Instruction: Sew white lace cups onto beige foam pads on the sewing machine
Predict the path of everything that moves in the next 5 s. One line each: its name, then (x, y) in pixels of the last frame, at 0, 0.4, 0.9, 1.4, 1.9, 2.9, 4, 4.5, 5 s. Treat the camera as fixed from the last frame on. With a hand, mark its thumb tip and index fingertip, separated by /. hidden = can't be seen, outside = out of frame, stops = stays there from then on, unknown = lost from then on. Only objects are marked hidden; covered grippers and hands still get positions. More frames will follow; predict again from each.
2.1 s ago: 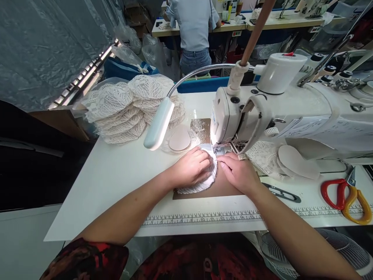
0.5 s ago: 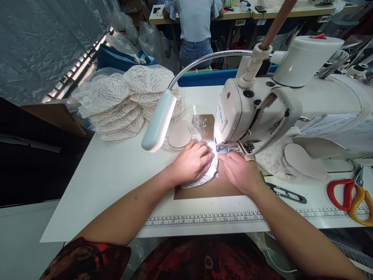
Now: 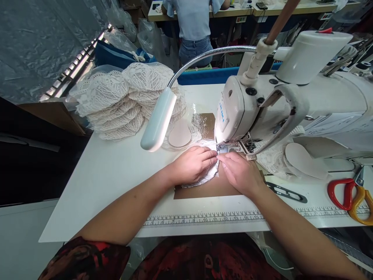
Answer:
white lace cup with beige foam pad: (203, 169) (203, 168) (204, 164) (203, 157) (202, 152) (202, 150) stops
left hand: (211, 168)/(220, 161) (211, 165)/(219, 157) (210, 163)/(219, 155) (210, 159)/(215, 150) (210, 170)/(212, 159) (209, 172)/(216, 162) (208, 172)/(216, 167) (209, 173)/(217, 170) (210, 171)/(217, 167)
right hand: (228, 163)/(218, 159) (227, 162)/(218, 156) (227, 162)/(218, 159) (227, 161)/(216, 156) (228, 162)/(218, 157) (231, 167)/(219, 162) (229, 173)/(216, 172) (228, 174)/(216, 175) (229, 172)/(219, 173)

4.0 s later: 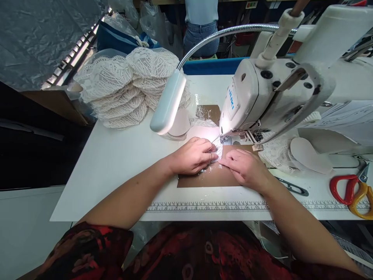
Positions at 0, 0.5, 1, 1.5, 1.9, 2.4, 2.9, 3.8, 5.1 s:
white lace cup with beige foam pad: (205, 140) (205, 140) (205, 140) (206, 138) (205, 135) (201, 129) (201, 130) (208, 154) (199, 140)
left hand: (211, 162)/(219, 159) (212, 164)/(220, 161) (213, 162)/(220, 158) (215, 155)/(222, 148) (213, 153)/(221, 147) (212, 148)/(220, 143) (213, 148)/(214, 139) (218, 162)/(221, 151) (210, 148)/(217, 142)
right hand: (232, 165)/(219, 163) (232, 165)/(219, 166) (232, 164)/(221, 164) (232, 164)/(222, 164) (233, 158)/(222, 153) (235, 156)/(222, 148) (235, 155)/(221, 146) (228, 163)/(225, 163) (227, 158)/(221, 152)

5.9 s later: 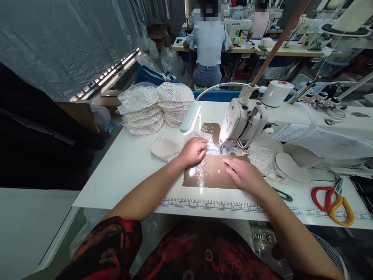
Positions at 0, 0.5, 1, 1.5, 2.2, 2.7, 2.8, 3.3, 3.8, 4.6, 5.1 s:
white lace cup with beige foam pad: (199, 144) (203, 170) (205, 171) (203, 183) (202, 182) (203, 182) (203, 182) (207, 186) (208, 187) (212, 182) (216, 175)
black thread snips: (283, 195) (264, 187) (265, 185) (218, 163) (217, 159) (215, 163) (215, 163) (220, 165) (218, 165) (224, 161) (229, 162)
left hand: (206, 149)/(210, 150) (203, 162)/(202, 144) (208, 160)/(205, 160) (208, 166)/(206, 167) (210, 166)/(210, 168) (212, 166)/(210, 169) (212, 166)/(209, 170) (195, 168)/(201, 162) (202, 165)/(208, 160) (210, 159)/(211, 149) (215, 152)/(215, 149)
right hand: (229, 169)/(223, 162) (274, 193)/(264, 183) (267, 191)/(258, 179) (209, 166)/(211, 167) (219, 158)/(211, 159) (212, 165)/(209, 165) (213, 164)/(210, 167) (216, 169)/(216, 172) (211, 168)/(212, 171) (219, 164)/(219, 167) (226, 162)/(224, 160)

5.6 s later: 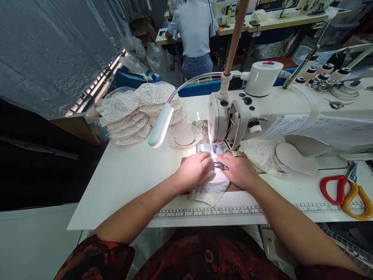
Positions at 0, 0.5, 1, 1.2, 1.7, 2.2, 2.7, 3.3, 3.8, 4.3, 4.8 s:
white lace cup with beige foam pad: (211, 180) (208, 181) (202, 175) (201, 173) (202, 173) (200, 168) (201, 166) (202, 166) (202, 163) (203, 162) (202, 155)
left hand: (214, 172)/(213, 162) (209, 172)/(214, 157) (202, 167)/(213, 156) (204, 163)/(213, 157) (212, 163)/(214, 158) (209, 158)/(210, 151) (208, 160)/(213, 160) (205, 161)/(215, 159) (204, 163)/(214, 158) (208, 164)/(214, 159) (205, 158)/(213, 151)

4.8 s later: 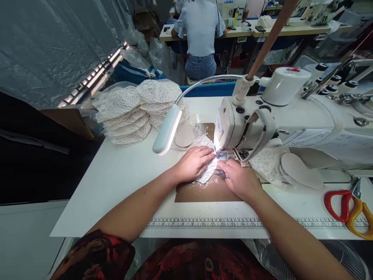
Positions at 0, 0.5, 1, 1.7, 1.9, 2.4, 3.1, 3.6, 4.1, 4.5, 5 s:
white lace cup with beige foam pad: (204, 159) (200, 186) (213, 195) (222, 224) stops
white lace cup with beige foam pad: (184, 136) (184, 136) (190, 156) (195, 182) (195, 185) (194, 194) (196, 196) (196, 196) (197, 197) (195, 187) (199, 189)
black thread snips: (221, 173) (226, 186) (221, 199) (212, 175) (208, 175) (209, 177) (211, 179) (212, 179) (209, 179) (213, 174) (212, 173)
left hand: (209, 164)/(216, 157) (208, 183)/(212, 180) (190, 150)/(191, 145) (192, 174)/(193, 171) (196, 182)/(200, 167) (204, 186)/(206, 184) (206, 187)/(204, 187) (207, 187)/(202, 187) (206, 188)/(206, 186) (188, 183)/(192, 176) (200, 182)/(199, 178)
right hand: (231, 175)/(218, 165) (225, 184)/(213, 179) (215, 201)/(213, 202) (203, 182)/(209, 181) (200, 180)/(209, 185) unknown

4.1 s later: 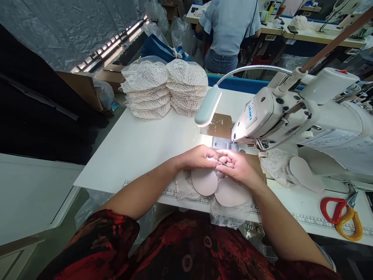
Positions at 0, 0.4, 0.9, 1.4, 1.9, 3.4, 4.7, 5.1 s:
white lace cup with beige foam pad: (231, 197) (231, 197) (231, 197) (231, 197) (231, 197) (200, 186) hidden hidden
white lace cup with beige foam pad: (202, 180) (202, 171) (206, 173) (206, 172) (206, 174) (182, 178) hidden hidden
black thread snips: (223, 163) (227, 159) (228, 157) (225, 157) (224, 159) (225, 169) (213, 166) (328, 205)
left hand: (221, 168)/(218, 168) (205, 162)/(208, 157) (216, 162)/(214, 160) (219, 160)/(219, 161) (220, 162)/(216, 166) (173, 170)/(172, 174) (166, 135)/(172, 124) (235, 202)/(243, 195)
right hand: (217, 164)/(215, 157) (220, 162)/(222, 168) (221, 161)/(219, 162) (226, 159)/(221, 155) (220, 162)/(218, 160) (217, 170)/(210, 170) (211, 164)/(214, 168) (320, 197)/(318, 193)

